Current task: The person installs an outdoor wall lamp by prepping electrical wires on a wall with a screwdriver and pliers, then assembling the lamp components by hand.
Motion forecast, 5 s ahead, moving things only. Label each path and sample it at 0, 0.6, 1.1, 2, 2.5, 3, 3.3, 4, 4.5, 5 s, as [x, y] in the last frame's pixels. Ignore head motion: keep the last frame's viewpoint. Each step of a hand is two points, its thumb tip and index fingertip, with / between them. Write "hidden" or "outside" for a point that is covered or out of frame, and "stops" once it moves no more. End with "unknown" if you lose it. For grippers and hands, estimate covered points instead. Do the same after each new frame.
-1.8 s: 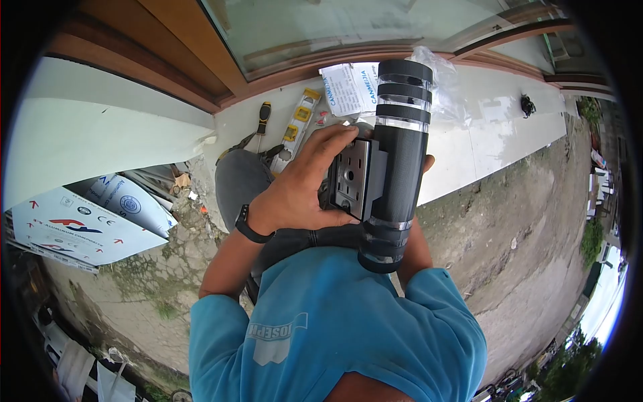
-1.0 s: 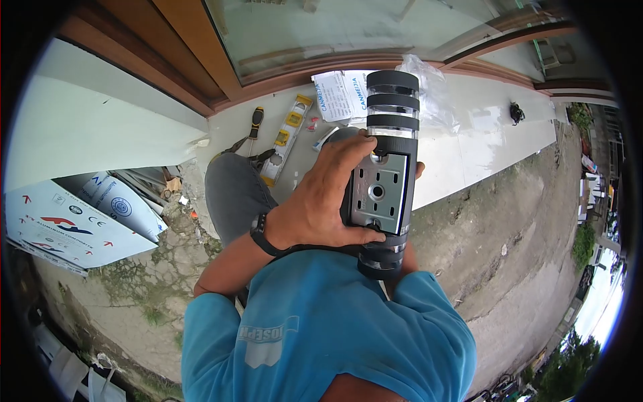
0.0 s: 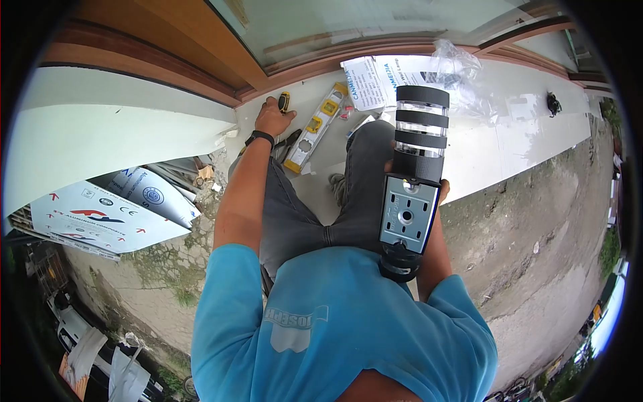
black cylindrical wall lamp: [415, 186] [412, 177] [413, 183] [409, 185] [406, 190] [408, 191] [390, 184] [391, 181] [425, 187] [411, 196]
yellow and black screwdriver: [282, 107] [281, 43] [364, 16] [461, 62] [470, 82] [450, 84] [432, 77] [389, 64] outside [243, 49]
left hand: [293, 114]/[274, 102] [263, 27]/outside unknown
right hand: [453, 182]/[398, 144] [454, 182]/[395, 137] [457, 181]/[389, 129] [452, 192]/[381, 127] [454, 197]/[367, 133] [449, 199]/[373, 134] [440, 195]/[364, 142] [433, 193]/[365, 141] [453, 242]/[419, 158] [446, 252]/[408, 173]

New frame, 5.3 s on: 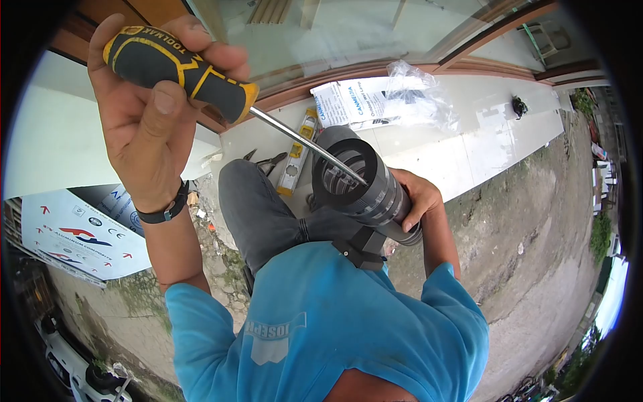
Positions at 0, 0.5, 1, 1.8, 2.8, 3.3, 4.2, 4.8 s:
black cylindrical wall lamp: [372, 198] [382, 219] [381, 221] [378, 220] [375, 220] [375, 221] [387, 206] [404, 217]
yellow and black screwdriver: [241, 106] [252, 170] [254, 171] [260, 165] [254, 167] [252, 170] [234, 205] [226, 229]
left hand: [152, 110]/[129, 19] [221, 162]/[210, 145] [220, 144]/[218, 147] [219, 134]/[220, 139] [216, 136]/[223, 134] [211, 137]/[210, 143] [197, 179]/[199, 180] [195, 210]/[199, 214]
right hand: [407, 235]/[365, 177] [400, 241]/[370, 198] [398, 242]/[370, 202] [397, 245]/[371, 202] [397, 245]/[366, 202] [396, 247]/[366, 202] [387, 228]/[370, 183] [384, 223]/[370, 202]

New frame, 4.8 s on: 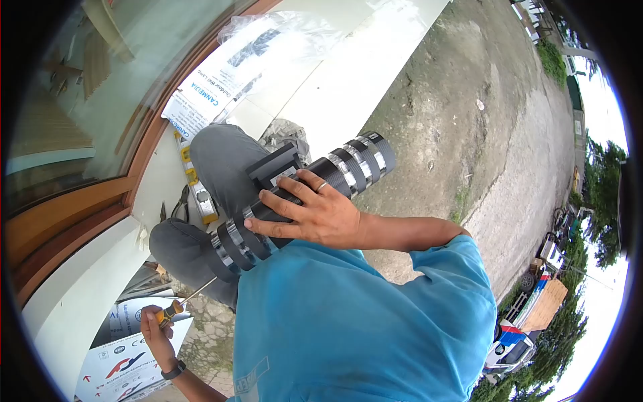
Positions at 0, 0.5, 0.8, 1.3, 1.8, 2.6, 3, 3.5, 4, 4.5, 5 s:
black cylindrical wall lamp: [301, 203] [277, 206] [270, 208] [266, 206] [265, 207] [275, 198] [267, 197] [263, 194] [264, 189] [256, 191] [254, 189]
yellow and black screwdriver: [183, 304] [174, 300] [168, 299] [177, 296] [160, 301] [157, 296] [154, 306] [159, 310] [189, 321] [181, 318] [175, 311]
left hand: [150, 312]/[157, 310] [150, 319]/[141, 310] [137, 316]/[138, 306] [152, 318]/[147, 309] [130, 320]/[132, 311] [122, 310]/[124, 301] [134, 323]/[128, 314] [153, 322]/[137, 319] [193, 345]/[189, 342] [185, 326]/[173, 325] [181, 325]/[165, 321]
right hand: [285, 223]/[249, 223] [296, 221]/[247, 207] [297, 224]/[246, 201] [301, 216]/[246, 188] [300, 218]/[246, 188] [301, 211]/[249, 178] [298, 209]/[250, 173] [301, 204]/[240, 173] [300, 195]/[229, 174] [294, 193]/[224, 174] [290, 192]/[216, 177]

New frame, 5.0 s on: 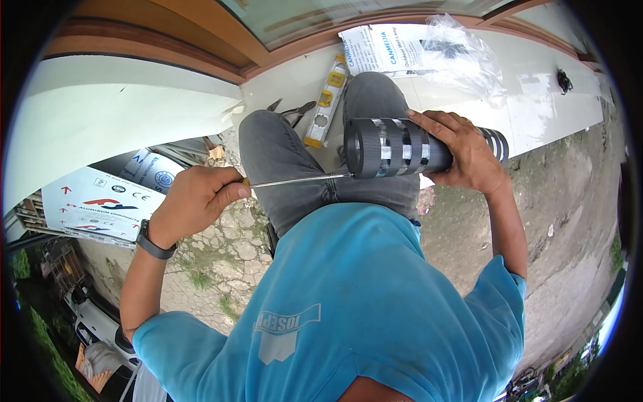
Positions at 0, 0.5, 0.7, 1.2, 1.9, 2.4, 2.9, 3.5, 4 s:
yellow and black screwdriver: [254, 186] [254, 194] [255, 186] [279, 178] [255, 179] [249, 176] [323, 160] [291, 96] [278, 72]
long thin silver screw: hidden hidden hidden hidden hidden [334, 167] [340, 165] [335, 132] [266, 68]
left hand: [249, 202]/[232, 187] [254, 204]/[237, 200] [251, 195]/[239, 186] [269, 183]/[259, 175] [291, 180]/[279, 173] [305, 172]/[298, 167] [332, 176]/[321, 164] [309, 125]/[302, 124] [274, 74]/[268, 73]
right hand: [437, 172]/[410, 112] [436, 173]/[409, 112] [436, 172]/[409, 112] [433, 172]/[407, 111] [433, 172]/[406, 112] [432, 172]/[410, 109] [431, 172]/[411, 109] [432, 178]/[430, 108] [433, 181]/[436, 113]

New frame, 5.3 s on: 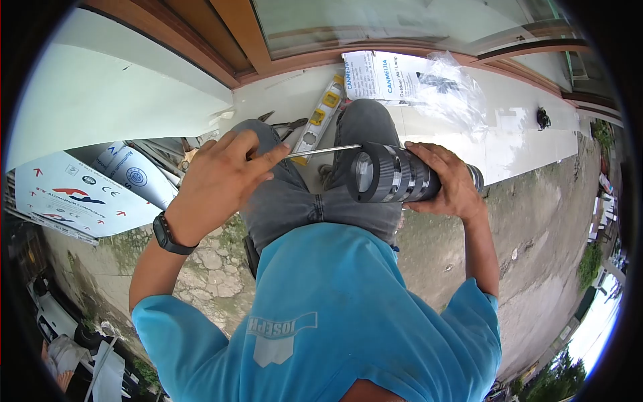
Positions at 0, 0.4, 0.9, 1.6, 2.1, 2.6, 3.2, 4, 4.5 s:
black cylindrical wall lamp: [410, 175] [411, 180] [416, 186] [417, 184] [419, 179] [418, 171] [421, 169] [418, 171] [423, 184]
yellow and black screwdriver: [291, 155] [293, 153] [259, 182] [265, 176] [287, 156] [343, 106] [329, 119] [280, 88] [289, 92]
left hand: [267, 171]/[285, 146] [258, 173]/[289, 144] [263, 201]/[265, 174] [259, 199]/[249, 186] [277, 172]/[266, 149] [308, 107]/[325, 75] [316, 130]/[294, 105] [276, 98]/[272, 83] [276, 85]/[275, 79]
right hand: [411, 204]/[408, 143] [411, 206]/[409, 147] [414, 209]/[403, 153] [417, 208]/[410, 149] [416, 204]/[421, 146] [418, 199]/[424, 143] [418, 201]/[425, 142] [422, 203]/[434, 148] [421, 222]/[439, 164]

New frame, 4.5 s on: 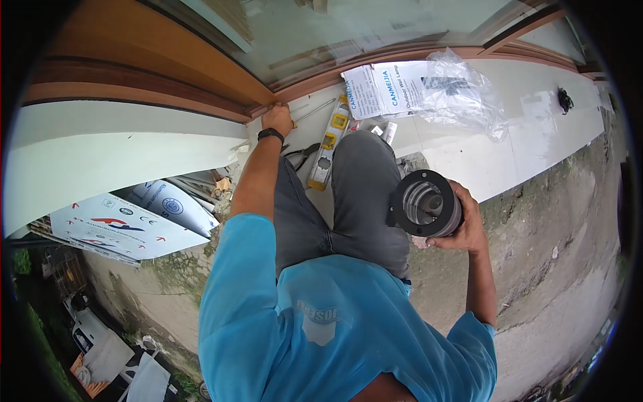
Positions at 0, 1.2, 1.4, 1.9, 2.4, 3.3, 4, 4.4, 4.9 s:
black cylindrical wall lamp: [427, 205] [431, 183] [433, 182] [436, 219] [391, 220] [386, 212] [387, 216] [378, 223] [379, 223]
yellow and black screwdriver: [297, 120] [296, 130] [296, 130] [296, 130] [296, 130] [281, 112] [241, 135] [243, 133] [254, 117]
left hand: [285, 115]/[283, 108] [399, 197]/[401, 181] [398, 186]/[393, 173] [406, 206]/[409, 188] [354, 215]/[365, 162] [265, 106]/[265, 101] [185, 114]/[192, 87] [187, 105]/[185, 57] [206, 87]/[209, 55]
right hand: [428, 245]/[443, 181] [426, 218]/[434, 155] [426, 217]/[435, 156] [441, 244]/[418, 171] [430, 233]/[382, 188] [407, 197]/[370, 149] [411, 207]/[367, 153] [398, 215]/[358, 158] [397, 212]/[358, 157]

